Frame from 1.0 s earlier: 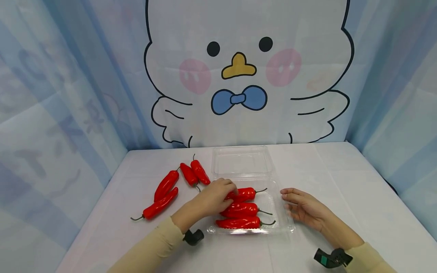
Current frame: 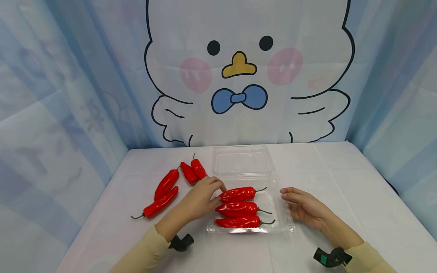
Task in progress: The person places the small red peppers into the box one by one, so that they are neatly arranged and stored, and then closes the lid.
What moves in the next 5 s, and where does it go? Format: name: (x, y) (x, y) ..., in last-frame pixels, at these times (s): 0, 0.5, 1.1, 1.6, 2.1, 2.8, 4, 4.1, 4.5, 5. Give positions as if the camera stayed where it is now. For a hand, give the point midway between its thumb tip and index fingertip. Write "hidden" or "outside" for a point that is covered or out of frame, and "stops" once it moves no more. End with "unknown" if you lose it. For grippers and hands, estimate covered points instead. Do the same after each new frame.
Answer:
small red pepper: (161, 204) (161, 204) (161, 204) (161, 204) (161, 204) (164, 202) (174, 207) (175, 208) stops
left hand: (225, 197) (214, 198) (198, 202) (186, 201) (171, 204) (169, 207) (178, 211) stops

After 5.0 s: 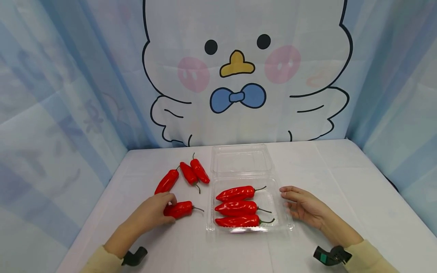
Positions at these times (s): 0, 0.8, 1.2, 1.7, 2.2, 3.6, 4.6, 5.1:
small red pepper: (175, 210) (175, 209) (176, 209) (176, 208) (177, 206) (192, 205) (203, 206) (209, 205)
left hand: (178, 214) (180, 211) (181, 211) (180, 211) (180, 210) (197, 208) (207, 207) (213, 207)

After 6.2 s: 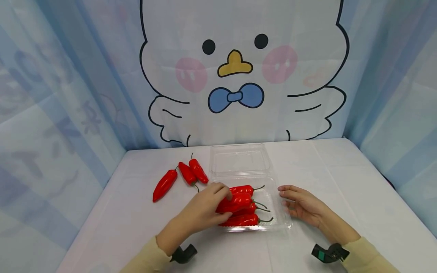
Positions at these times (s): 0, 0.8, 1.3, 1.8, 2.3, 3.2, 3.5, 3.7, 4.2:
small red pepper: (230, 203) (239, 216) stops
left hand: (232, 206) (238, 218) (234, 214) (223, 208) (210, 200) (184, 188) (177, 184) (172, 180) (166, 175)

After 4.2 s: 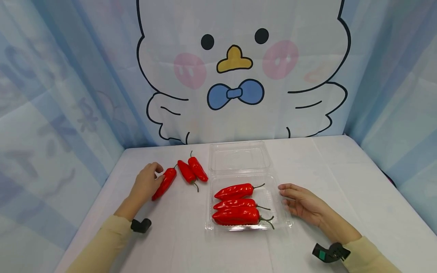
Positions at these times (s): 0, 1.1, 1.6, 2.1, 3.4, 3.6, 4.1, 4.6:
small red pepper: (165, 183) (163, 189) (164, 192) (165, 194) (176, 191) (178, 190) (184, 189) (190, 190)
left hand: (165, 174) (169, 182) (168, 189) (169, 192) (178, 188) (180, 188) (186, 185) (193, 186)

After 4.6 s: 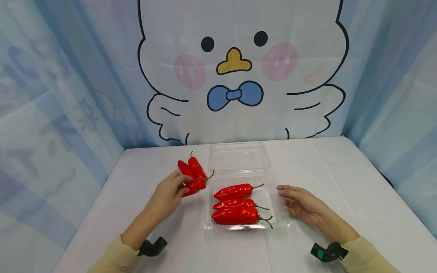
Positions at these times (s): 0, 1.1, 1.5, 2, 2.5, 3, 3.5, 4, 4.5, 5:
small red pepper: (190, 188) (210, 188) (219, 190) (230, 193) (236, 198) stops
left hand: (192, 186) (213, 186) (222, 188) (231, 189) (239, 193) (239, 198) (238, 195) (237, 200) (236, 199) (227, 193)

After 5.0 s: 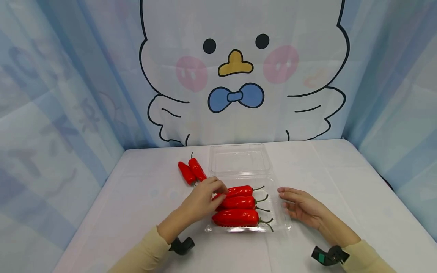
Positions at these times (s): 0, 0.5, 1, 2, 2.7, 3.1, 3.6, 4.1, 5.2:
small red pepper: (187, 173) (187, 173) (187, 173) (187, 174) (182, 179) (180, 183) (182, 183) (182, 179) (194, 176)
left hand: (227, 195) (213, 185) (196, 179) (187, 172) (183, 177) (181, 183) (183, 184) (183, 179) (194, 177)

